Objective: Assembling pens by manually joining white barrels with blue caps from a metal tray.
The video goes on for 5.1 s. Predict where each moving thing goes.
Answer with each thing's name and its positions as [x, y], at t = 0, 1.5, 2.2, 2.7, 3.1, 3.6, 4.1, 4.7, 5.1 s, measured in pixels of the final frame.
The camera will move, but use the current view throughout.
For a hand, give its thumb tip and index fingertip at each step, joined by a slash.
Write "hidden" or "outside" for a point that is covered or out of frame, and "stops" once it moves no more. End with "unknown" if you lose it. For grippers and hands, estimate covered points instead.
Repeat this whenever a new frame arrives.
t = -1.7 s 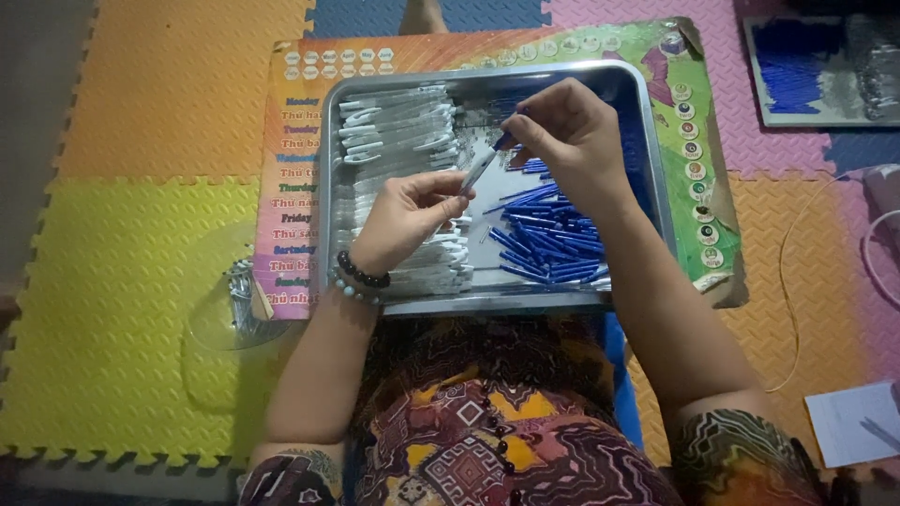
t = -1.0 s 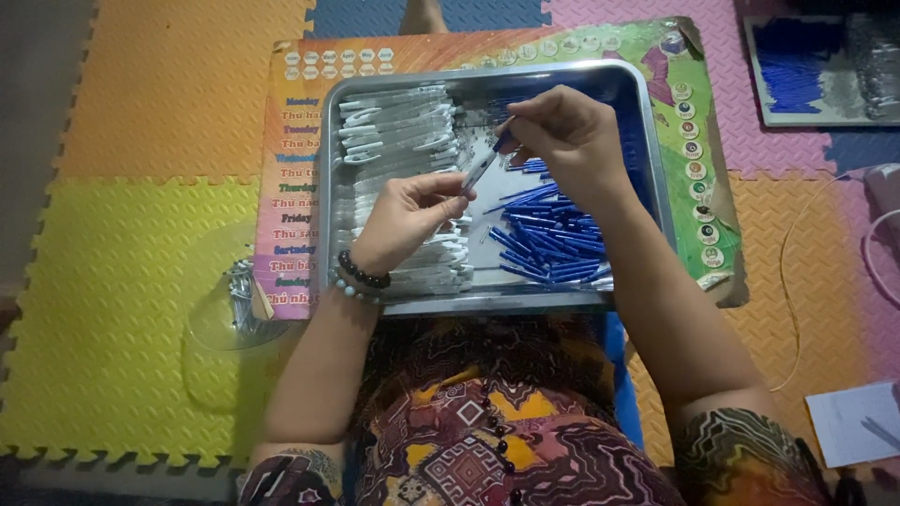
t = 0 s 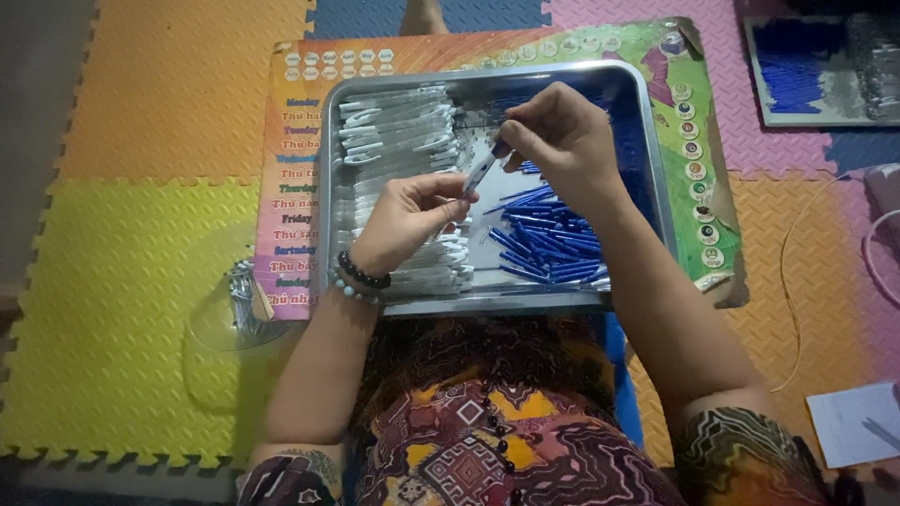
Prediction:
clear and white pen barrel: [475, 176] [477, 174] [474, 173] [476, 173] [474, 171] [475, 170] [476, 172] [476, 177] [423, 162]
blue pen insert tube: [501, 148] [486, 144] [486, 146] [498, 147] [498, 144] [482, 164] [480, 169] [479, 176] hidden
left hand: [466, 209]/[473, 183] [475, 214]/[484, 191] [471, 207]/[476, 183] [468, 204]/[473, 180] [466, 195]/[468, 171] [463, 196]/[462, 175] [464, 198]/[461, 177] [463, 201]/[465, 181] [405, 188]/[411, 163]
right hand: [504, 131]/[518, 121] [485, 127]/[479, 107] [486, 132]/[492, 119] [503, 127]/[521, 125] [516, 121]/[504, 122] [509, 145]/[501, 139] [508, 143]/[499, 145] [504, 141]/[501, 157] [491, 160]/[491, 165]

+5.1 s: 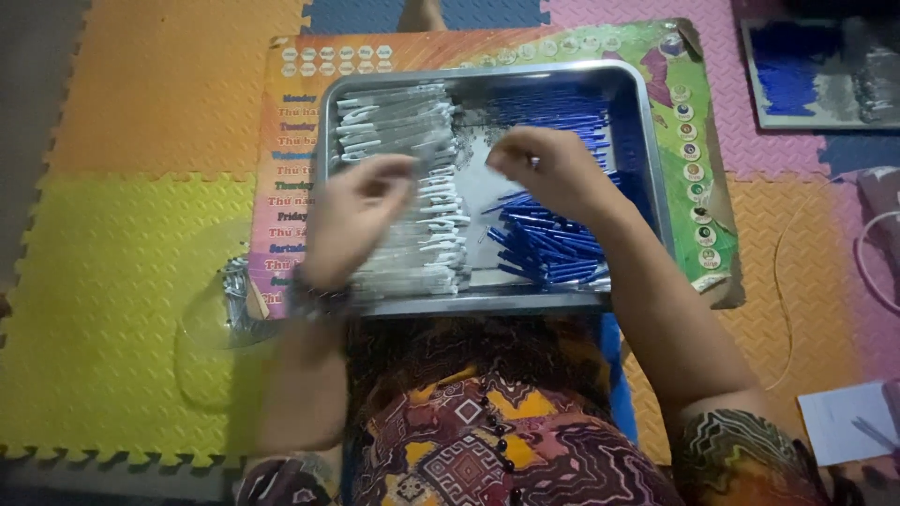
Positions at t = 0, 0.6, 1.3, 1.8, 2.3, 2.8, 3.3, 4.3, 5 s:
clear and white pen barrel: hidden hidden hidden [419, 139] [440, 139] [481, 163] [476, 156] [460, 156] [474, 170]
left hand: [407, 186]/[414, 162] [211, 268]/[182, 251] [408, 235]/[413, 229] [396, 145]/[371, 131] [406, 147]/[388, 142] [466, 201]/[471, 166] [456, 188]/[462, 160] [434, 187]/[448, 164] [449, 198]/[464, 176]
right hand: [494, 159]/[493, 164] [487, 216]/[486, 209] [485, 170]/[478, 159] [516, 120]/[528, 108] [500, 133]/[508, 122] [508, 136]/[508, 125] [514, 127]/[511, 126] [513, 139]/[510, 134] [524, 125]/[510, 88]

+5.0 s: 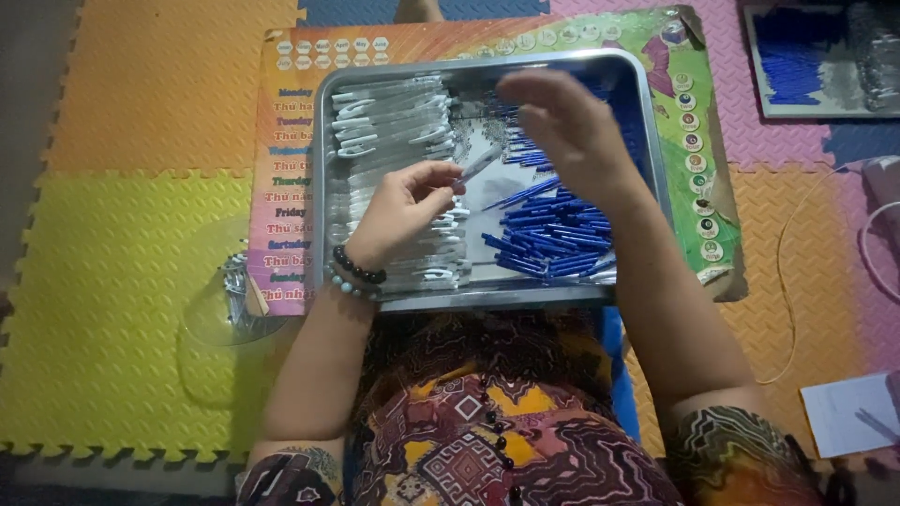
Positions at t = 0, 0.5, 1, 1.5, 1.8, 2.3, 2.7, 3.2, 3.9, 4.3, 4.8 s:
clear and white pen barrel: [474, 166] [456, 156] [463, 154] [465, 154] [469, 163] [471, 162] [473, 165] [476, 163] [409, 152] [196, 242] hidden
blue pen insert tube: hidden hidden [528, 125] [504, 124] [508, 135] [505, 127] [497, 137] [482, 157] hidden hidden hidden
left hand: [449, 195]/[464, 172] [440, 188]/[455, 151] [450, 189]/[461, 164] [447, 190]/[460, 163] [449, 193]/[461, 170] [452, 192]/[461, 166] [455, 193]/[464, 170] [457, 191]/[464, 169] [390, 175]/[398, 143] [193, 274]/[189, 258] [347, 220]/[356, 199]
right hand: [525, 120]/[511, 82] [561, 161]/[563, 165] [525, 130]/[518, 113] [508, 137]/[506, 122] [508, 142]/[502, 135] [520, 115]/[516, 98] [509, 123]/[508, 117] [506, 134]/[494, 128] [515, 132]/[514, 121] [534, 171]/[563, 164] [529, 165]/[535, 155]

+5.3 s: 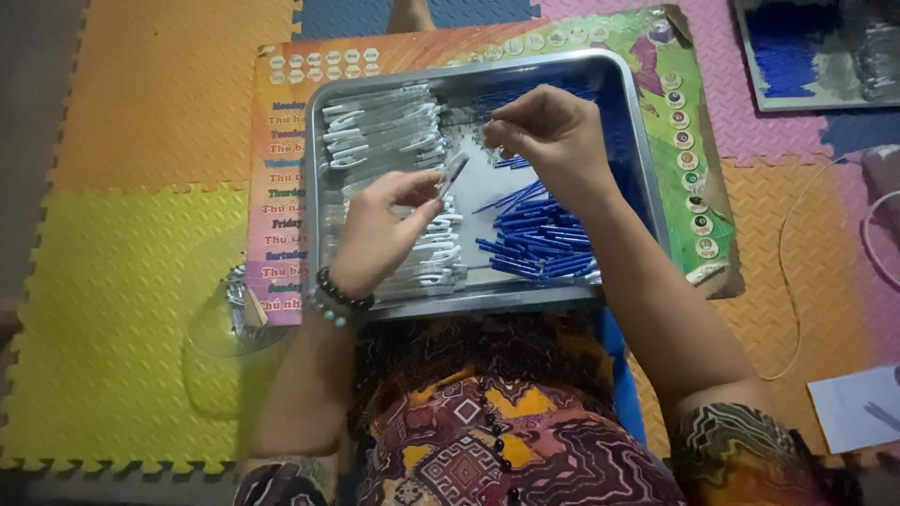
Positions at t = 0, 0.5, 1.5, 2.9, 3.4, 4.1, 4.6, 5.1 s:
clear and white pen barrel: [449, 177] [460, 163] [441, 164] [420, 149] [448, 162] [459, 169] stops
blue pen insert tube: hidden hidden hidden [510, 208] [496, 142] [488, 143] [481, 142] [466, 162]
left hand: [438, 206]/[443, 175] [448, 196]/[452, 166] [433, 190]/[431, 163] [427, 173]/[418, 147] [438, 187]/[439, 162] [442, 198]/[446, 171] stops
right hand: [491, 133]/[501, 121] [484, 136]/[499, 132] [531, 140]/[526, 141] [522, 208]/[517, 202] [502, 149]/[497, 134] [497, 143]/[502, 123] [496, 128]/[503, 116] [489, 143]/[483, 135]

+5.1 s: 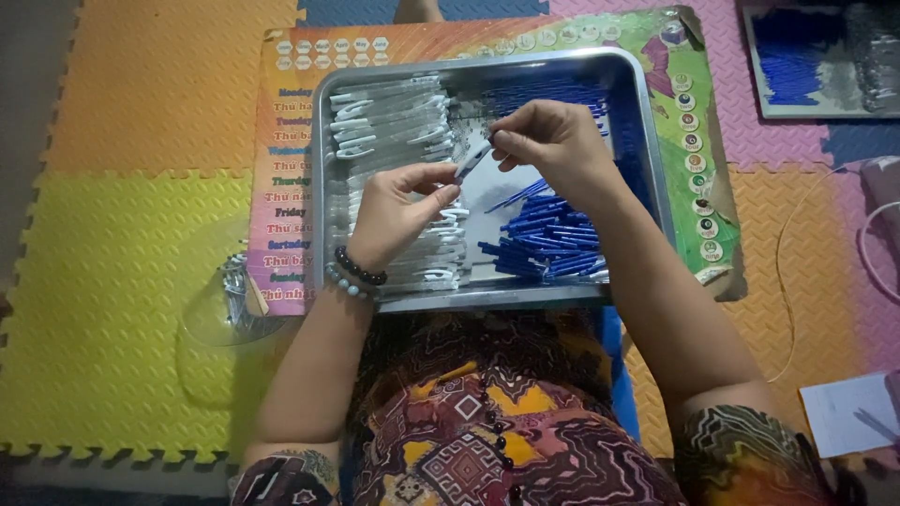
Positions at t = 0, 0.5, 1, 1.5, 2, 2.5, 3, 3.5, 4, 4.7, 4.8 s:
clear and white pen barrel: [470, 163] [471, 168] [472, 170] [472, 171] [245, 147] hidden hidden hidden hidden hidden hidden
left hand: [453, 190]/[455, 166] [456, 193]/[458, 171] [459, 193]/[459, 173] [458, 195]/[459, 177] [251, 181]/[241, 157] [212, 238]/[190, 223] [417, 250]/[425, 247] [453, 171]/[455, 159] [453, 166]/[455, 157] [436, 166]/[439, 157] [436, 169]/[439, 160]
right hand: [500, 141]/[494, 132] [497, 141]/[496, 138] [494, 142]/[493, 139] [493, 143]/[493, 142] [476, 176]/[473, 171] [471, 197]/[475, 193] [482, 172]/[479, 165] [497, 126]/[505, 116] [479, 143]/[484, 132] [539, 192]/[533, 184] [537, 197]/[534, 190]

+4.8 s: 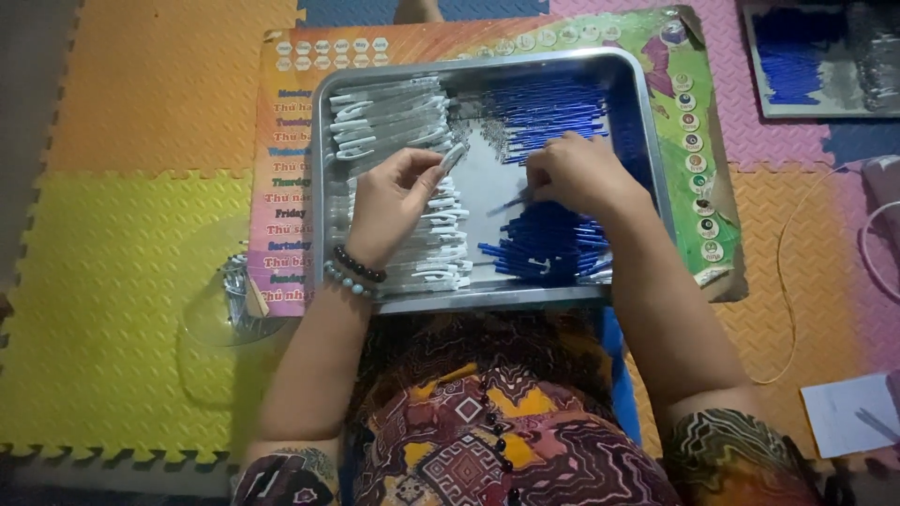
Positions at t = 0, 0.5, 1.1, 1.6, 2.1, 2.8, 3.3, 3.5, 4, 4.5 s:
clear and white pen barrel: [450, 159] [447, 160] [449, 168] [452, 164] [446, 152] [466, 173] [464, 168] [464, 168] [464, 153] [466, 154]
thin blue ink refill: [512, 204] [500, 142] [489, 147] hidden hidden hidden hidden hidden hidden hidden
blue pen insert tube: hidden hidden hidden hidden hidden [505, 148] [488, 140] [487, 140] [491, 132] [479, 145]
left hand: [438, 168]/[441, 159] [437, 174]/[441, 160] [438, 179]/[442, 161] [442, 168]/[448, 158] [438, 165]/[440, 151] [453, 186]/[461, 166] [454, 191]/[458, 167] [452, 189]/[457, 167] [446, 183]/[449, 155] [446, 185]/[450, 163]
right hand: [539, 196]/[536, 189] [525, 140]/[521, 135] [522, 132]/[517, 131] [481, 166]/[476, 136] [494, 215]/[488, 207] [492, 152]/[493, 144] [498, 132]/[498, 121] [499, 129]/[500, 122] [502, 126]/[497, 120] [499, 127]/[498, 132]

